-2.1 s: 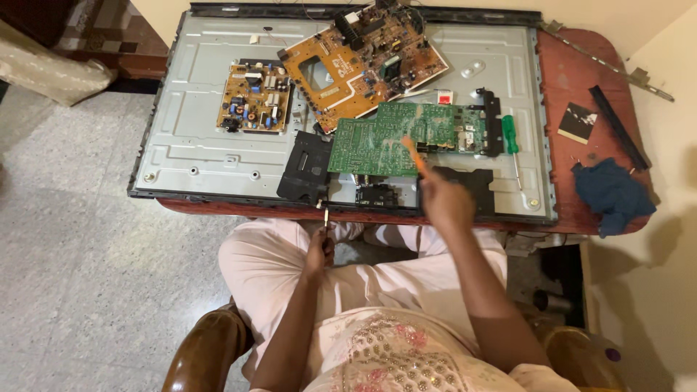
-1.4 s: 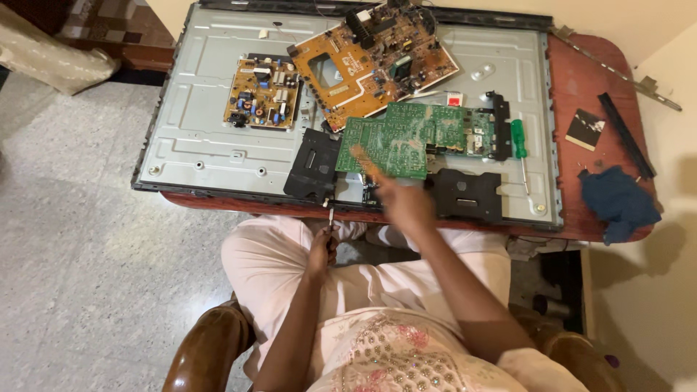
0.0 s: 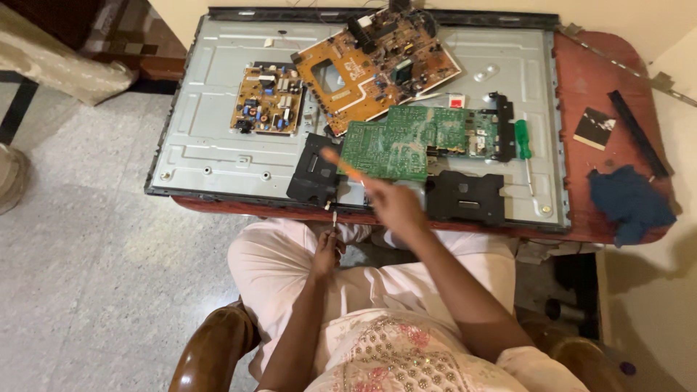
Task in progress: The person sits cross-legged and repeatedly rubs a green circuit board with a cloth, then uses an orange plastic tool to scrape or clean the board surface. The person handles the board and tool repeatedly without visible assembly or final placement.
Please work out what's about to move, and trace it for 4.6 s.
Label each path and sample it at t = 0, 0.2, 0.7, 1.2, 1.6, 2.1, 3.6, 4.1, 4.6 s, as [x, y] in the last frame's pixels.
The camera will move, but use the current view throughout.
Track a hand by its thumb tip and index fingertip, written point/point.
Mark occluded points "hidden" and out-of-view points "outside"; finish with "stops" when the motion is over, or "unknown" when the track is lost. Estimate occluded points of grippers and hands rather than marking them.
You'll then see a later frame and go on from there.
orange toothbrush: [353, 173] [477, 148] [511, 173] [512, 179] stops
white cotton swab: [334, 220] [330, 217] [331, 225] [331, 192] hidden hidden hidden hidden hidden
left hand: [332, 233]/[338, 231] [329, 232]/[338, 232] [328, 239]/[333, 236] [326, 215]/[319, 203] [356, 179]/[364, 166] [363, 175]/[364, 175] [368, 182]/[369, 181] [366, 172]/[368, 168] [367, 177]/[367, 174]
right hand: [368, 193]/[365, 185] [481, 173]/[482, 153] [512, 202]/[517, 179] [468, 172]/[470, 157] [416, 176]/[430, 151] stops

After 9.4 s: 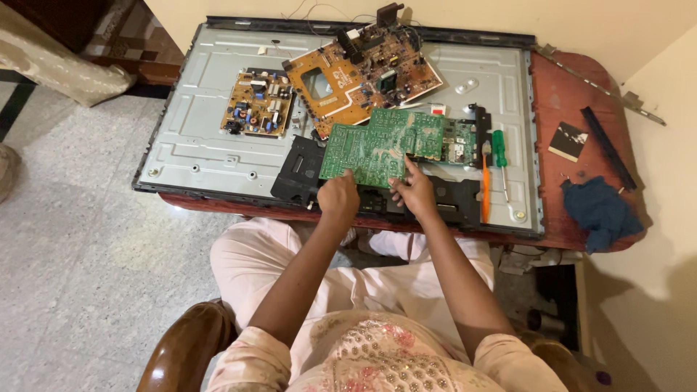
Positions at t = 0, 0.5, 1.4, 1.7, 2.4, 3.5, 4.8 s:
left hand: [348, 183]/[347, 181] [346, 174]/[346, 176] [350, 164]/[349, 169] [348, 174]/[348, 177] [346, 165]/[346, 169] [348, 174]/[349, 176] [344, 188]/[345, 190]

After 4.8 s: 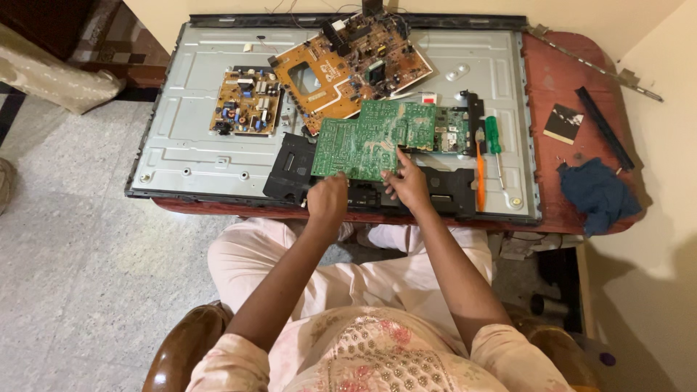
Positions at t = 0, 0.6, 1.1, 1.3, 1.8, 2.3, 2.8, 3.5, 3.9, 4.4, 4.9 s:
orange toothbrush: [480, 173] [480, 173] [480, 173] [480, 173] [480, 173] [480, 173] [480, 173] [473, 157] [341, 177] [363, 166] [376, 153]
white cotton swab: hidden hidden hidden hidden hidden hidden [293, 215] [307, 229] [314, 231] stops
left hand: [335, 184]/[336, 186] [337, 175]/[338, 177] [342, 175]/[342, 178] [341, 168]/[342, 172] [343, 170]/[343, 175] [341, 180]/[341, 183] [297, 227]/[303, 225] [316, 237]/[319, 235] stops
right hand: [382, 174]/[398, 147] [383, 172]/[399, 147] [383, 173]/[398, 146] [384, 173]/[399, 146] [382, 174]/[397, 147] [382, 173]/[397, 147] [390, 166]/[402, 147] [488, 176]/[493, 158] [369, 200]/[350, 184] [380, 194]/[370, 176] [395, 174]/[384, 159]

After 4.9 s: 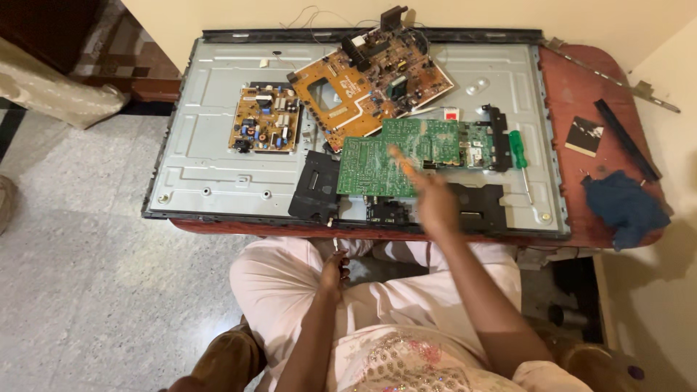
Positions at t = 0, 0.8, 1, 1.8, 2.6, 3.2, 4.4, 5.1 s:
orange toothbrush: [408, 170] [371, 191] [434, 164] [348, 202] [516, 185] [508, 183] stops
white cotton swab: [335, 246] hidden hidden hidden hidden [332, 216] hidden hidden
left hand: [340, 253]/[345, 251] [334, 254]/[330, 251] [331, 252]/[331, 251] [334, 252]/[336, 247] [340, 251]/[341, 246] [326, 234]/[321, 224] [364, 182]/[365, 184] [366, 189]/[366, 191]
right hand: [425, 190]/[413, 174] [396, 212]/[383, 197] [446, 182]/[440, 164] [366, 213]/[353, 202] [517, 211]/[520, 189] [452, 182]/[453, 169] [413, 190]/[426, 164] [413, 189]/[426, 164]

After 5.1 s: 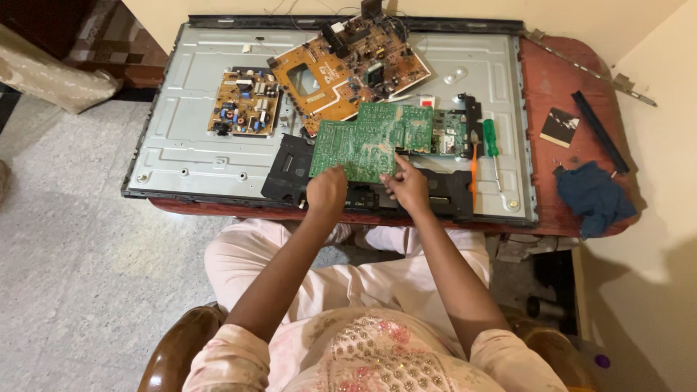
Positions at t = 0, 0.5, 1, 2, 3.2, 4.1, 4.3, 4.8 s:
left hand: [335, 176]/[336, 178] [339, 174]/[339, 176] [338, 184]/[338, 186] [333, 179]/[334, 177] [338, 177]/[337, 178] [342, 165]/[340, 167] [344, 173]/[342, 175] [344, 165]/[341, 165]

